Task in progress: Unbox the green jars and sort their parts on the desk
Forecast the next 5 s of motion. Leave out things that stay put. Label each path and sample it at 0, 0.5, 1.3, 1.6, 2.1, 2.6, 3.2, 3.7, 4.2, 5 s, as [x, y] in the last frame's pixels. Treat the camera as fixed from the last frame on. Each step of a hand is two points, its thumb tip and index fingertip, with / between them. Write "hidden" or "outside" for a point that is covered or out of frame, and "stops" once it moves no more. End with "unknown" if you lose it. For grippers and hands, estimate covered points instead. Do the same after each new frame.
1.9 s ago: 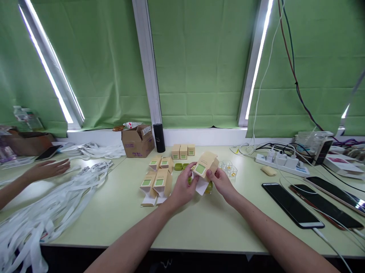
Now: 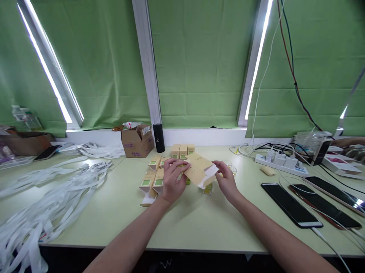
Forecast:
tan carton with green label: [200, 170] [201, 174] [188, 158] [190, 153] [215, 151] stops
green jar lid: [209, 187] [209, 187] [209, 187] [209, 187] [209, 187] [209, 187] [209, 187] [209, 187] [206, 182] [199, 168]
clear plastic jar base: [208, 191] [208, 191] [208, 191] [208, 191] [208, 191] [208, 191] [208, 191] [208, 191] [207, 190] [202, 173]
left hand: [187, 169]/[190, 167] [189, 173]/[193, 172] [189, 163]/[189, 164] [190, 163]/[190, 159] [194, 169]/[195, 167] [195, 170]/[197, 169] [195, 171]/[197, 170] [203, 189]/[206, 175] [205, 189]/[208, 179] [194, 167]/[194, 170]
right hand: [211, 169]/[211, 165] [211, 175]/[209, 166] [200, 174]/[198, 168] [206, 162]/[206, 162] [220, 153]/[220, 154] [224, 157]/[222, 158] [223, 157]/[223, 162] [223, 148]/[219, 149] [215, 165]/[213, 161] [201, 174]/[203, 167]

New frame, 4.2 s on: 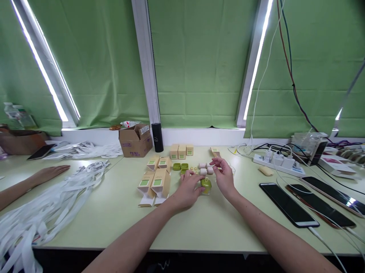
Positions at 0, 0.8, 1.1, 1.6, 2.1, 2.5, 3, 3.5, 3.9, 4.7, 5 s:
green jar lid: [206, 183] [199, 169] [201, 167] [198, 169] [202, 175] [202, 176] [199, 177] [198, 177] [197, 177] [189, 168] [183, 165]
clear plastic jar base: [206, 190] [201, 173] [203, 171] [202, 171] [202, 170] [202, 170] stops
left hand: [204, 189]/[207, 180] [193, 168]/[193, 171] [192, 167]/[194, 169] [196, 173]/[193, 167] [195, 177]/[199, 171] [198, 180]/[202, 170] [195, 176]/[200, 174] [194, 175]/[197, 176] [193, 175]/[196, 176] [185, 166]/[185, 168] [181, 161]/[180, 165]
right hand: [214, 166]/[212, 161] [201, 175]/[202, 168] [208, 169]/[205, 167] [203, 174]/[201, 163] [205, 178]/[203, 166] [204, 180]/[202, 167] [199, 183]/[197, 171] [198, 183]/[196, 170] [198, 183]/[195, 170] [203, 180]/[201, 168] [204, 180]/[202, 168]

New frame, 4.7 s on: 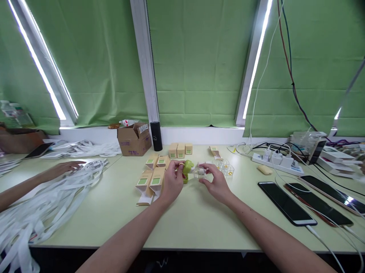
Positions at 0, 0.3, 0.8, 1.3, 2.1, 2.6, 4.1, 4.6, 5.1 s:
green jar lid: [188, 167] [182, 164] [182, 164] [182, 165] [182, 165] [185, 167] [191, 175] stops
clear plastic jar base: [200, 172] [201, 171] [210, 161] [232, 171] [234, 181] hidden [235, 179] stops
white inner jar cup: [192, 165] [186, 165] [186, 166] [188, 166] [187, 166] [189, 168] [194, 171] [195, 172] [197, 172]
left hand: [183, 164]/[184, 166] [179, 159]/[179, 164] [181, 160]/[179, 165] [182, 160]/[180, 165] [182, 160]/[180, 166] [185, 164]/[183, 168] [192, 167]/[191, 169] [195, 171]/[193, 167] [195, 173]/[195, 169]
right hand: [201, 179]/[199, 166] [202, 178]/[200, 166] [213, 162]/[213, 162] [237, 175]/[235, 176] [242, 180]/[237, 178] [205, 171]/[197, 161] [194, 175]/[193, 169] [197, 175]/[194, 168] [198, 176]/[192, 168]

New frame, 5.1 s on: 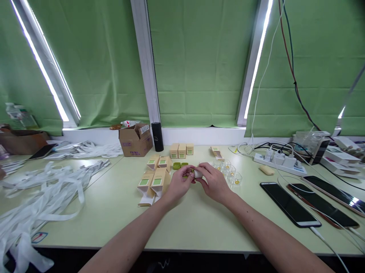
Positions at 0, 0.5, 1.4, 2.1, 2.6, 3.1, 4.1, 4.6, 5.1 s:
green jar lid: [192, 174] [191, 174] [193, 173] [195, 169] [188, 164] stops
white inner jar cup: [198, 173] [197, 174] [199, 171] [205, 163] [209, 162] [212, 161] [210, 173] [210, 174] hidden
left hand: [196, 173]/[196, 169] [195, 174]/[197, 169] [198, 177]/[196, 168] [195, 173]/[192, 164] [189, 167]/[185, 160] stops
right hand: [199, 177]/[194, 169] [199, 177]/[194, 169] [200, 174]/[197, 169] [210, 161]/[204, 161] [208, 164]/[208, 157] [213, 166]/[211, 158] [215, 176]/[211, 174] [216, 176]/[211, 172] [207, 184]/[202, 175]

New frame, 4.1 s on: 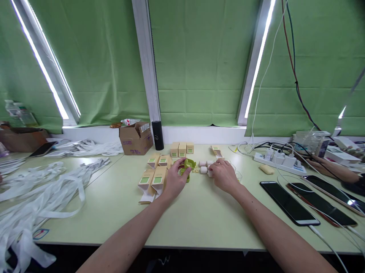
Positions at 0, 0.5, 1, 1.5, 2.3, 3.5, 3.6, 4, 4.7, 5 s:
green jar lid: [190, 163] [190, 163] [190, 163] [190, 164] [192, 163] [200, 170] [200, 170] [200, 170] [199, 172] [199, 173]
left hand: [191, 167]/[187, 159] [191, 167]/[187, 159] [191, 167]/[187, 158] [191, 168]/[187, 159] [191, 165]/[189, 163] [195, 170]/[192, 165] [195, 171]/[193, 163] [195, 171]/[195, 167] [193, 172]/[195, 173] [194, 173]/[193, 175]
right hand: [216, 175]/[211, 173] [217, 175]/[211, 171] [208, 182]/[203, 174] [208, 178]/[204, 171] [199, 180]/[197, 161] [197, 177]/[198, 165] [197, 177]/[198, 165] [199, 176]/[198, 165] [198, 178]/[197, 166] [197, 178]/[196, 168]

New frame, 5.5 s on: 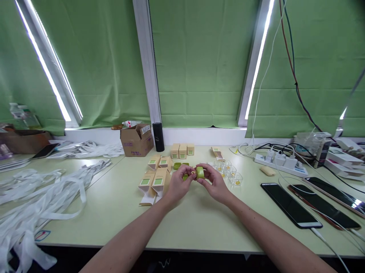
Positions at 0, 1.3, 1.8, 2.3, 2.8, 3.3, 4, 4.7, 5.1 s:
green jar lid: [200, 173] [198, 172] [198, 175] [198, 176] [199, 174] [199, 173] [199, 172] [191, 164] [186, 161]
small gold ring fitting: [193, 173] hidden hidden hidden hidden hidden hidden [202, 170] [198, 178]
left hand: [196, 174]/[195, 173] [198, 176]/[197, 167] [198, 179]/[199, 170] [198, 179]/[200, 170] [199, 178]/[200, 169] [198, 178]/[199, 168] [196, 176]/[198, 168] [189, 170]/[188, 160] [185, 166]/[184, 158]
right hand: [197, 179]/[196, 168] [201, 177]/[199, 168] [204, 175]/[197, 174] [204, 174]/[199, 175] [205, 173]/[201, 177] [204, 174]/[201, 179] [204, 175]/[201, 180] [206, 170]/[203, 172] [202, 175]/[200, 179]

